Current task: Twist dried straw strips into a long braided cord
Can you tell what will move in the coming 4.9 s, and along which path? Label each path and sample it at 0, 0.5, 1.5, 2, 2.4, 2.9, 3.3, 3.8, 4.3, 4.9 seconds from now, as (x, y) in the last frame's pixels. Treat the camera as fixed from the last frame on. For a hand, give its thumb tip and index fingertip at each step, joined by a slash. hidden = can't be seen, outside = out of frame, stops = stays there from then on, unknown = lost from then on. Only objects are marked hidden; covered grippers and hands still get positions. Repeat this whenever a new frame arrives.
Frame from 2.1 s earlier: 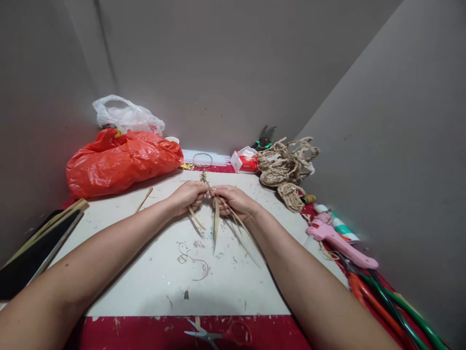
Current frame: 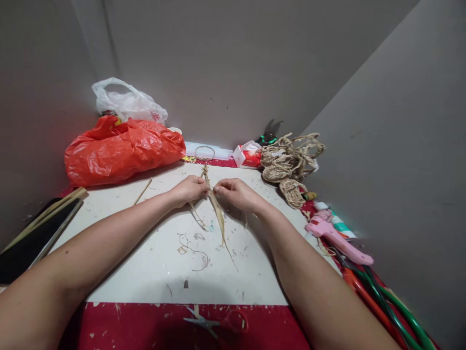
left hand: (210, 188)/(208, 193) (211, 189)/(206, 192) (214, 192)/(211, 196) (207, 192)/(204, 197) (215, 211)/(214, 211) (208, 185)/(210, 187) (209, 188)/(210, 195) (209, 192)/(206, 196) (212, 190)/(206, 192) (214, 189)/(207, 192)
right hand: (215, 190)/(217, 197) (210, 198)/(211, 204) (210, 189)/(221, 194) (210, 192)/(214, 196) (210, 190)/(213, 194) (213, 187)/(218, 191) (211, 190)/(214, 195) (217, 193)/(218, 200) (208, 206)/(212, 215) (208, 184)/(218, 196)

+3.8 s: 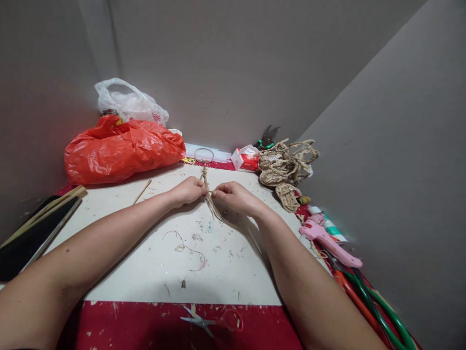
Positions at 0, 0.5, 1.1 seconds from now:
right hand: (215, 195)/(216, 202) (206, 207)/(210, 216) (207, 186)/(217, 197)

